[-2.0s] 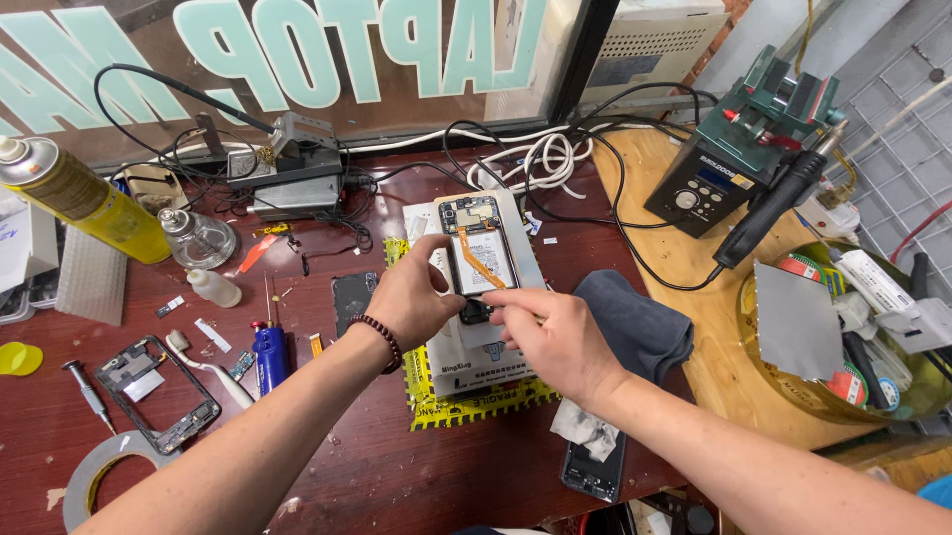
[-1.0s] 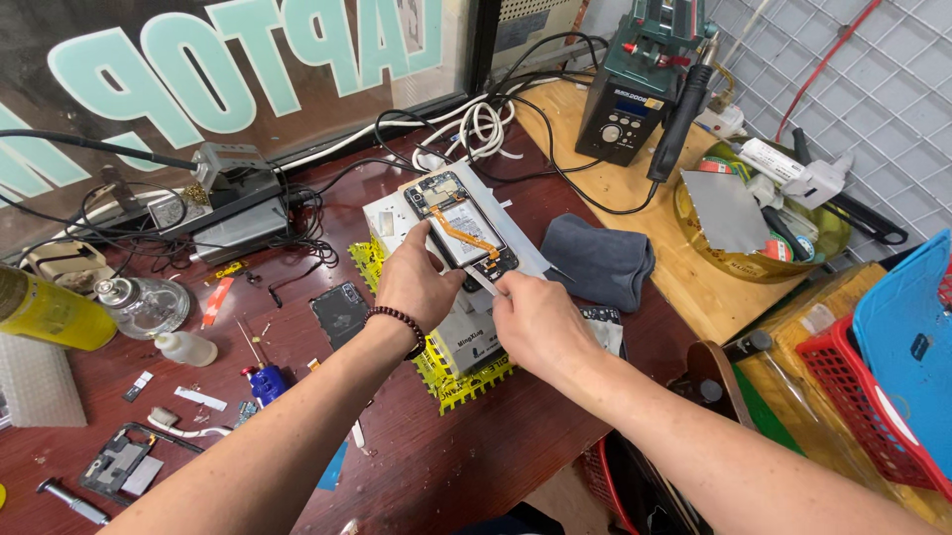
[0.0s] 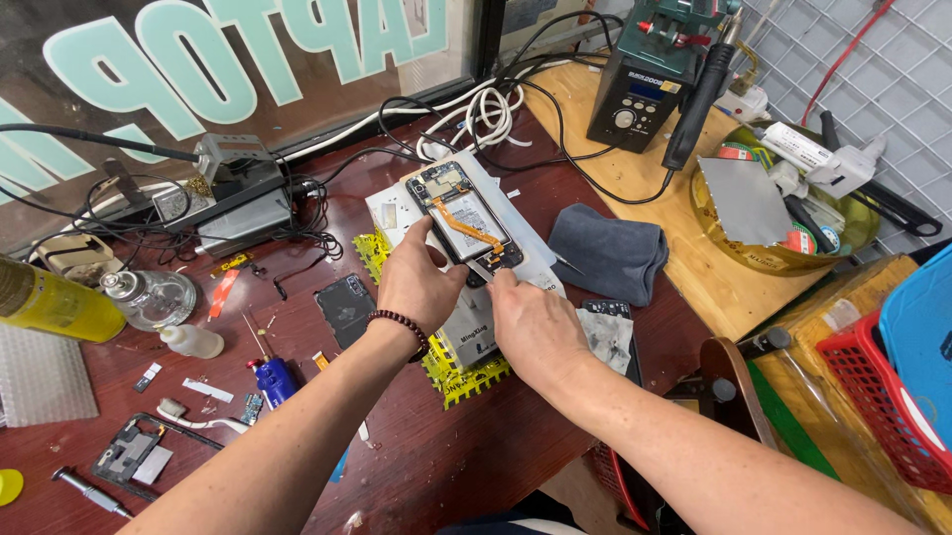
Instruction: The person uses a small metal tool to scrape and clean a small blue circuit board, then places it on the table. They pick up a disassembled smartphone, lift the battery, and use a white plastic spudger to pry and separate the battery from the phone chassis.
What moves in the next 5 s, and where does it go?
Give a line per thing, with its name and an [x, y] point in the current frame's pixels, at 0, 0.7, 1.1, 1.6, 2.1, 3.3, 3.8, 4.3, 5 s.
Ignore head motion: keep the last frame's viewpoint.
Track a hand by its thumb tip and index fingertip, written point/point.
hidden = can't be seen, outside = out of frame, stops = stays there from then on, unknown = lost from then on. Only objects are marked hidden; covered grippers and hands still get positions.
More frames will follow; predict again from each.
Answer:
silver Samsung phone battery: [467, 226] [467, 226] [467, 226] [467, 226] [467, 226] [467, 226] [467, 226] [467, 226] [452, 194]
flat metal pry tool: [480, 272] [487, 274] [488, 274] [494, 275] [503, 271] [497, 197] [501, 193] [504, 190] [460, 196]
left hand: [462, 270]/[429, 221] [466, 271]/[433, 223] [470, 269]/[440, 228] [469, 270]/[440, 229] [470, 273]/[441, 232] [463, 261]/[426, 209] [471, 262]/[430, 211] [467, 262]/[428, 213] [471, 226]/[412, 222]
right hand: [491, 288]/[508, 295] [495, 290]/[519, 296] [497, 291]/[516, 304] [499, 285]/[522, 288] [522, 297]/[524, 292] [519, 189]/[512, 186] [506, 189]/[497, 186] [515, 178]/[513, 179] [481, 194]/[484, 191]

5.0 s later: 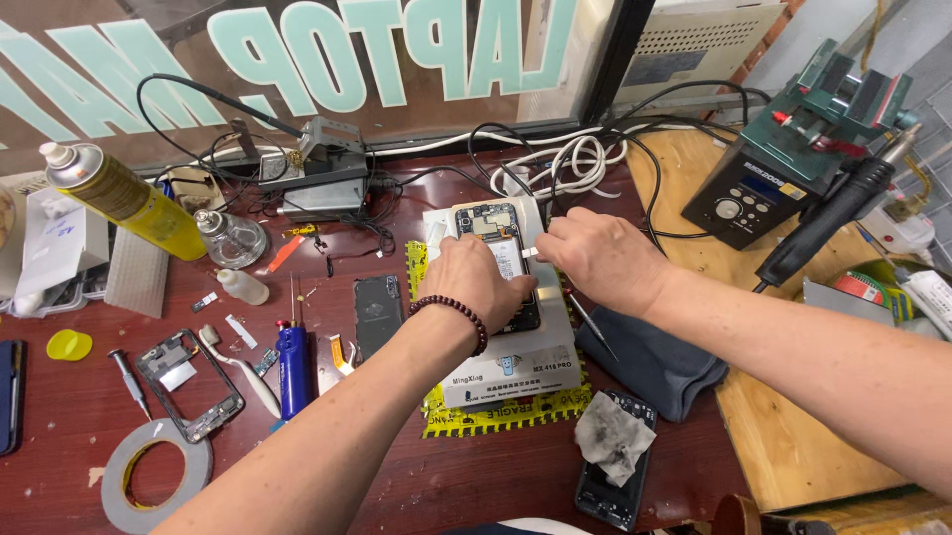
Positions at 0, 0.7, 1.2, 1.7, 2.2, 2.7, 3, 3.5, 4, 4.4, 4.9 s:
silver Samsung phone battery: [504, 262] [491, 254] [438, 274] [419, 275] [438, 243] [455, 233] [459, 240] [478, 250] [490, 268] [497, 240] [483, 249]
flat metal pry tool: [530, 253] [515, 257] [514, 260] [527, 256] [492, 208] [438, 201] [568, 192] [555, 194] [550, 184] [578, 178] [537, 196]
left hand: [530, 286]/[475, 261] [518, 274]/[462, 250] [435, 251]/[432, 266] [403, 265]/[423, 262] [432, 233]/[446, 226] [413, 197]/[444, 205] [426, 207]/[465, 199] [435, 220]/[472, 214] [450, 215]/[473, 220] [436, 204]/[488, 201] [453, 184]/[479, 198]
right hand: [553, 257]/[557, 255] [536, 264]/[535, 259] [526, 268]/[535, 265] [538, 264]/[544, 261] [450, 237]/[477, 240] [439, 243]/[462, 238] [509, 206]/[504, 207] [515, 224]/[507, 220] [509, 215]/[502, 225] [533, 188]/[515, 202] [503, 206]/[489, 225]

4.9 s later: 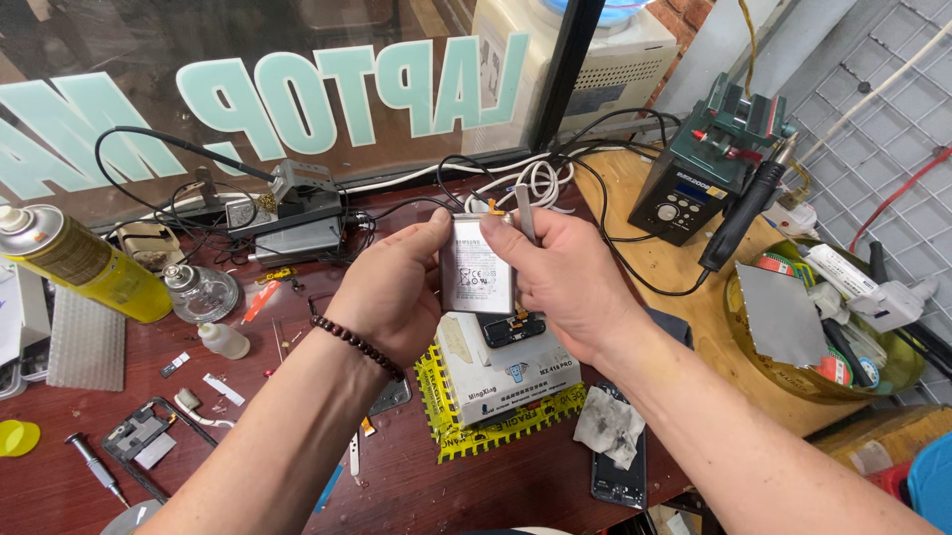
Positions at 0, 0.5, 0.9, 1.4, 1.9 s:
silver Samsung phone battery: [479, 265] [482, 272] [483, 241] [485, 261] [408, 279]
flat metal pry tool: [525, 213] [537, 204] [552, 192] [549, 209] [533, 248]
left hand: [443, 210]/[467, 221] [444, 215]/[474, 223] [445, 221]/[472, 206] [446, 240]/[468, 229] [386, 270]/[394, 260]
right hand: [497, 224]/[485, 242] [488, 232]/[491, 248] [506, 206]/[498, 219] [516, 217]/[505, 235] [532, 257]/[527, 261]

